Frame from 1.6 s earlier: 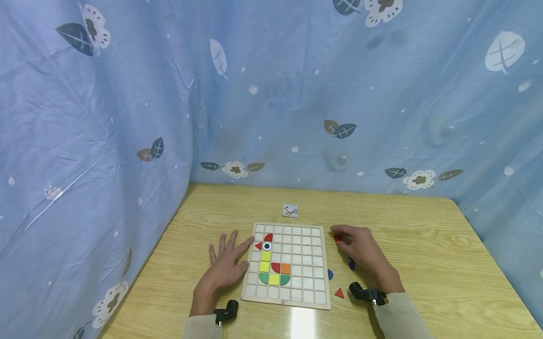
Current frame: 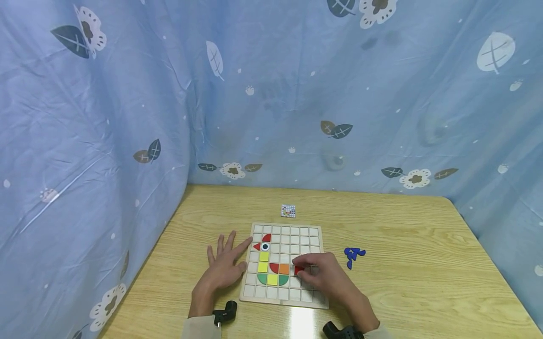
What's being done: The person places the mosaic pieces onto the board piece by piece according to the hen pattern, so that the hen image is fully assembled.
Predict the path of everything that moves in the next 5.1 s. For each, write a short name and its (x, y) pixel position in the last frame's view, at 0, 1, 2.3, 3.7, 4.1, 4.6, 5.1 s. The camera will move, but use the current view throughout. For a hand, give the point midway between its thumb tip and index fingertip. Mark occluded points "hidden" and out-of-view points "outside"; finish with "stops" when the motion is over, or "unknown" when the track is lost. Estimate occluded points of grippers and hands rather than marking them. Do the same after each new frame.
red triangle mosaic piece: (338, 293) (338, 293) (338, 293) (334, 291) (312, 286) (278, 289) (271, 292)
right hand: (297, 271) (292, 269) (347, 291) (335, 291) (313, 288) (279, 292) (268, 296)

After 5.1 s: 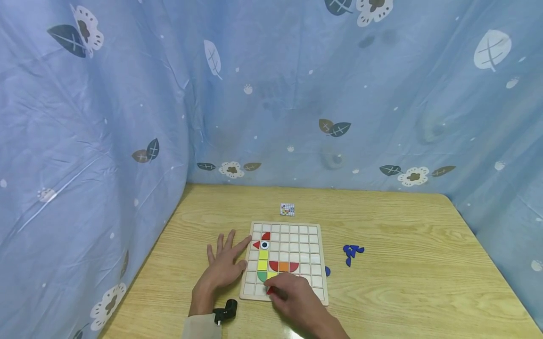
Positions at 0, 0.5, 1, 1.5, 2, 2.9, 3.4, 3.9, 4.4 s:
blue semicircle mosaic piece: (327, 271) (327, 271) (327, 271) (327, 271) (327, 271) (328, 273) (330, 277) (337, 278) (340, 287)
right hand: (267, 294) (265, 300) (275, 302) (323, 296) (343, 283) (336, 280) (332, 280) (336, 279) (340, 288)

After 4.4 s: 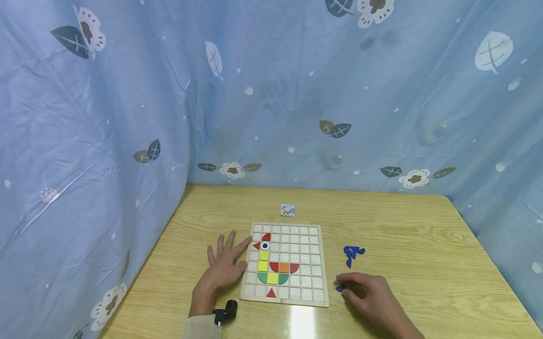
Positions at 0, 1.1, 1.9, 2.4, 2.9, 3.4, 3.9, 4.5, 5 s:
blue semicircle mosaic piece: (340, 288) (326, 264) (296, 259) stops
right hand: (341, 289) (325, 267) (294, 262) (293, 261) (295, 259) (325, 264) (361, 251) stops

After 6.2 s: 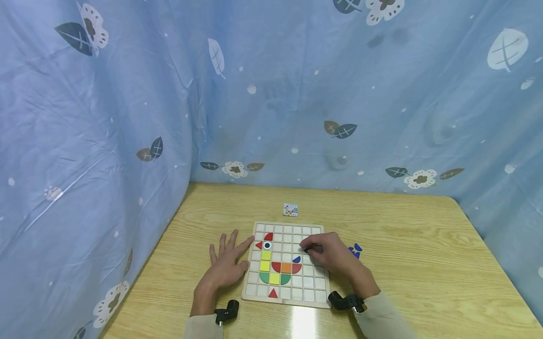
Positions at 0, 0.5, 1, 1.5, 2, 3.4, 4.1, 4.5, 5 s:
blue semicircle mosaic piece: (357, 255) (357, 255) (357, 255) (357, 255) (357, 255) (362, 269) (342, 254) (317, 254) (306, 260)
right hand: (307, 251) (305, 252) (311, 250) (352, 256) (374, 259) (362, 271) (342, 256) (317, 256) (306, 263)

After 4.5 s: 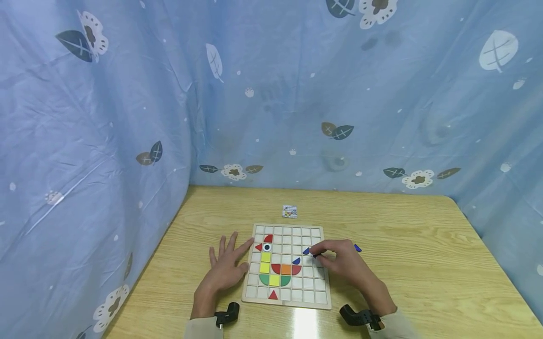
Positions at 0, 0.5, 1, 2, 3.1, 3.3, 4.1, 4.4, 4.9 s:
blue semicircle mosaic piece: (316, 254) (306, 261) stops
blue semicircle mosaic piece: (352, 265) (352, 265) (352, 265) (352, 265) (347, 263) (343, 260) (310, 271) stops
right hand: (316, 257) (305, 264) (308, 262) (367, 268) (348, 266) (345, 262) (309, 274) (307, 275) (304, 276)

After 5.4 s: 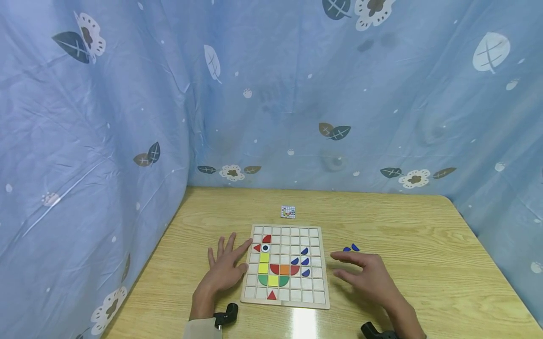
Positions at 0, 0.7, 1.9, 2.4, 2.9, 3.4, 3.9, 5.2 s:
blue semicircle mosaic piece: (356, 248) (356, 248) (350, 245) (325, 247) (313, 248) (314, 252) stops
right hand: (335, 266) (365, 248) (351, 244) (327, 247) (314, 249) (314, 252) (337, 253) (351, 257)

